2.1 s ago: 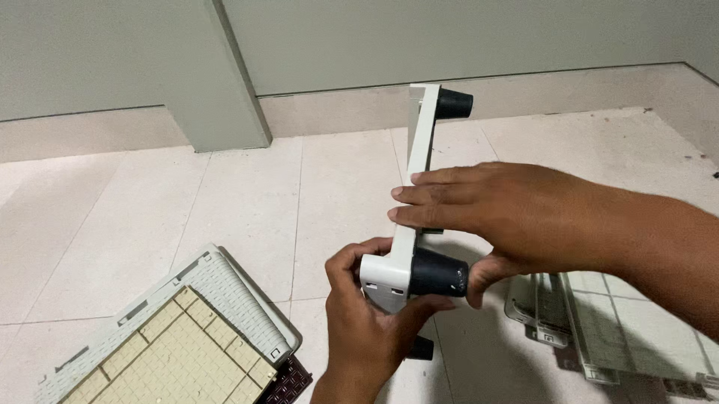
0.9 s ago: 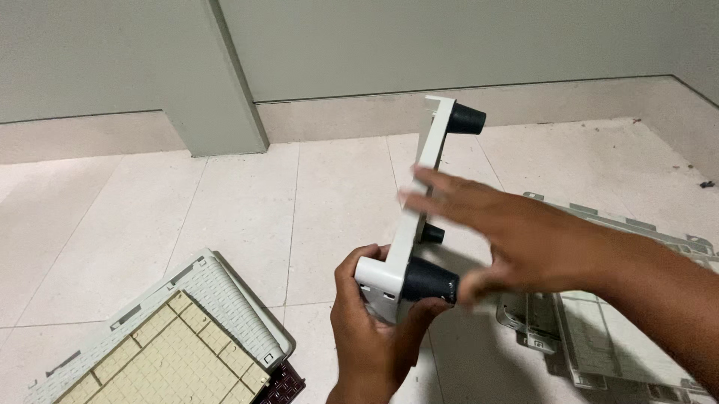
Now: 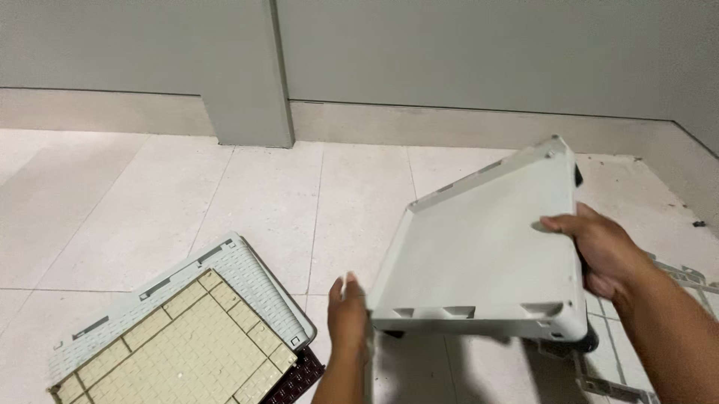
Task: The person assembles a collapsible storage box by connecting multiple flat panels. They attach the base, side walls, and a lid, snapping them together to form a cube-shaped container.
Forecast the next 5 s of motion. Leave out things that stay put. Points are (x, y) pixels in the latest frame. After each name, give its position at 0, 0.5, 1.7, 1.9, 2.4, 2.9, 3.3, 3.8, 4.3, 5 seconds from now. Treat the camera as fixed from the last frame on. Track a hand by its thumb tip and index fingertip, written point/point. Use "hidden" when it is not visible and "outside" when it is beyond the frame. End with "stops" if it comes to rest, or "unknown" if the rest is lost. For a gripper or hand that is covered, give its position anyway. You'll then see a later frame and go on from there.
grey base tray with black feet: (483, 247) (429, 260) (423, 269) (421, 270) (415, 264) (419, 257) (428, 248) (433, 246) (492, 264) (522, 294)
grey woven side panel with tabs: (640, 337) (640, 337) (640, 337) (640, 337) (640, 337) (640, 337) (640, 337) (640, 337) (640, 337) (698, 331)
left hand: (350, 277)/(344, 280) (326, 284)/(337, 282) (348, 290)/(322, 289) (350, 291)/(321, 290) (389, 316)/(328, 308) (370, 310)/(332, 290) (357, 285)/(331, 272) (352, 268)/(329, 255) (371, 260)/(354, 250) (389, 279)/(383, 273)
right hand: (544, 219)/(547, 213) (496, 276)/(497, 259) (463, 321)/(459, 310) (478, 322)/(479, 333) (480, 259)/(490, 239) (489, 269)/(488, 257) (489, 283)/(493, 264) (482, 299)/(486, 281) (593, 291)/(596, 288) (656, 369)/(647, 380)

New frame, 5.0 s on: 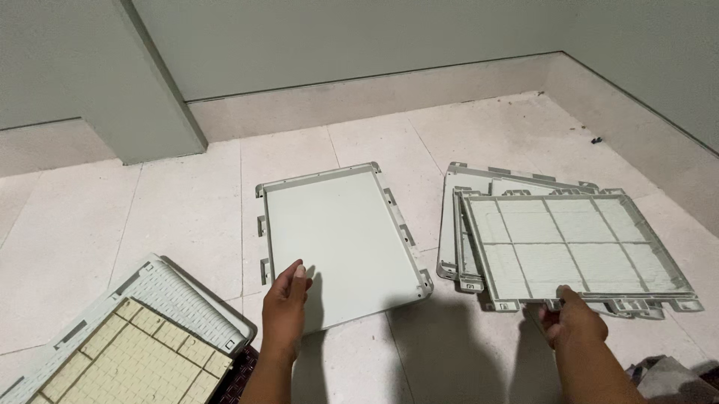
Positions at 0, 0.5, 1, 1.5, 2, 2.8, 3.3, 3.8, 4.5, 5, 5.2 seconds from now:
grey woven side panel with tabs: (573, 247) (548, 210) (412, 200) (385, 194) (400, 142) (341, 197) (311, 186) (333, 189) (350, 185) (346, 180) (342, 180)
left hand: (301, 267)/(301, 262) (312, 261)/(311, 254) (317, 249)/(311, 238) (301, 256)/(292, 246) (271, 225)/(278, 216) (284, 249)/(293, 231) (249, 273)/(263, 237) (271, 290)/(275, 251) (307, 285)/(315, 251) (336, 284)/(348, 261) (337, 274)/(355, 261)
right hand: (565, 288)/(560, 299) (559, 261)/(566, 267) (477, 249)/(480, 246) (449, 243)/(455, 238) (451, 231)/(466, 223) (436, 254)/(441, 237) (457, 220)/(474, 209) (469, 227)/(479, 213) (472, 215)/(466, 208) (394, 235)/(416, 218) (406, 212)/(424, 193)

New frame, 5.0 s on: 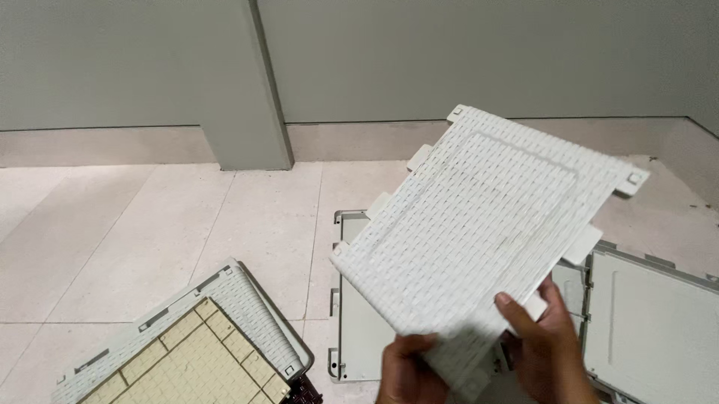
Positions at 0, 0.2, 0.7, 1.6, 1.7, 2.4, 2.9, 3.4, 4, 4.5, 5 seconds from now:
grey base tray with black feet: (362, 331) (362, 331) (358, 292) (426, 346) (423, 347) (306, 264) (324, 273) (312, 279) stops
grey woven side panel with tabs: (483, 236) (489, 237) (474, 239) (410, 245) (403, 247) (368, 229) (370, 234) (363, 240) (368, 241) (361, 239) (348, 243)
left hand: (431, 331)/(436, 306) (433, 322)/(446, 309) (306, 316)/(305, 313) (349, 323)/(359, 322) (350, 315)/(362, 322) (361, 307)/(366, 310) (380, 319)/(381, 318) (365, 308)/(375, 310) (371, 309)/(380, 310) (372, 304)/(376, 309) (369, 310)/(375, 312)
right hand: (501, 294)/(521, 278) (522, 274)/(539, 254) (537, 235)/(552, 198) (430, 202)/(444, 174) (418, 207)/(430, 176) (385, 199)/(390, 161) (384, 207)/(382, 168) (370, 214)/(368, 169) (377, 213)/(376, 170) (377, 221)/(377, 176) (361, 233)/(360, 183)

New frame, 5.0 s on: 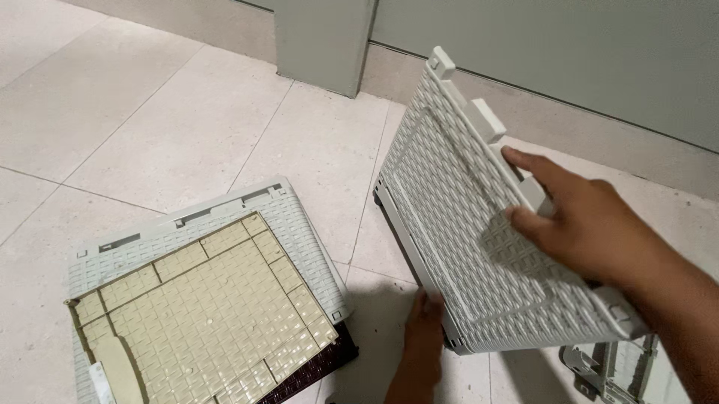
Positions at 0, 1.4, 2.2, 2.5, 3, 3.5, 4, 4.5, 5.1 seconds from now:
grey base tray with black feet: (407, 249) (414, 245) (419, 256) (422, 260) (552, 240) (579, 262) (599, 275) (590, 267) (553, 258)
grey woven side panel with tabs: (477, 224) (481, 219) (491, 237) (488, 235) (482, 238) (499, 257) (510, 247) (511, 243) (482, 221)
left hand: (435, 295)/(430, 295) (442, 256)/(413, 263) (449, 279)/(443, 275) (451, 281)/(437, 282) (456, 290)/(454, 295) (517, 345)/(464, 270) (598, 366)/(546, 293) (603, 389)/(527, 282) (564, 370)/(518, 270)
right hand: (509, 219)/(517, 155) (453, 140)/(465, 64) (548, 196)/(570, 130) (643, 300)/(661, 262) (572, 329)/(571, 343) (569, 339)/(579, 371) (574, 346)/(579, 364) (653, 357)/(610, 339) (518, 371)/(511, 345)

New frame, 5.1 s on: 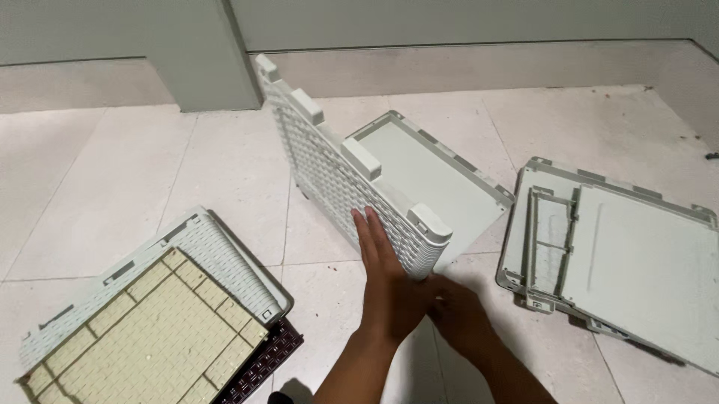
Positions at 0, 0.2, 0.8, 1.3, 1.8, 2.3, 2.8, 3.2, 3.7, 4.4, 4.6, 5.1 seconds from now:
grey base tray with black feet: (413, 189) (410, 188) (385, 195) (373, 193) (377, 198) (377, 206) (387, 216) (385, 216) (381, 212) (364, 214) stops
grey woven side panel with tabs: (343, 180) (333, 173) (300, 147) (280, 141) (285, 146) (296, 127) (327, 114) (343, 108) (347, 102) stops
smooth grey panel: (643, 269) (643, 269) (643, 269) (643, 269) (643, 269) (643, 269) (643, 269) (643, 269) (643, 269) (643, 269) (642, 265) (662, 260)
left hand: (435, 280)/(365, 211) (415, 277)/(349, 202) (333, 246)/(301, 188) (311, 249)/(266, 251) (341, 262)/(341, 263) (316, 251)/(321, 250) (323, 240)/(300, 238) (325, 247)/(303, 240) (337, 240)/(311, 220) (521, 268)/(523, 246) (566, 275)/(562, 250) (585, 289)/(573, 259)
right hand: (427, 297)/(419, 277) (408, 305)/(404, 272) (488, 254)/(484, 251) (453, 222)/(469, 223) (445, 235)/(459, 234) (422, 264)/(428, 265) (394, 283)/(405, 292) (366, 283)/(376, 294) (386, 283)/(382, 291) (681, 298)/(694, 302) (706, 311)/(718, 311) outside

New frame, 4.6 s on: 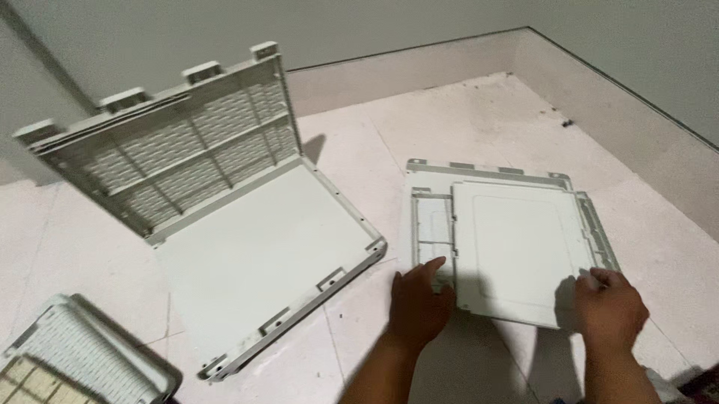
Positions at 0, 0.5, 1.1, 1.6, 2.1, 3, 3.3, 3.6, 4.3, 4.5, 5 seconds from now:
grey base tray with black feet: (264, 258) (264, 258) (264, 258) (264, 258) (264, 258) (264, 258) (264, 258) (264, 258) (264, 258) (278, 259) (275, 269)
smooth grey panel: (519, 251) (525, 249) (387, 208) (315, 231) (291, 229) (326, 219) (341, 214) (319, 215) (390, 171) (397, 160) (373, 167)
left hand: (446, 286)/(441, 259) (469, 294)/(456, 264) (351, 293)/(323, 248) (291, 322)/(288, 273) (266, 302)/(265, 305) (305, 301)/(315, 304) (338, 314)/(332, 275) (346, 302)/(327, 271) (332, 321)/(320, 289) (313, 331)/(314, 299) (288, 352)/(302, 312)
right hand: (581, 280)/(592, 276) (596, 292)/(611, 278) (458, 235)/(473, 203) (367, 245)/(364, 222) (428, 236)/(430, 224) (420, 250)/(434, 232) (390, 274)/(386, 241) (330, 280)/(357, 285) (435, 227)/(446, 236) (440, 217)/(448, 223) (415, 221)/(421, 229)

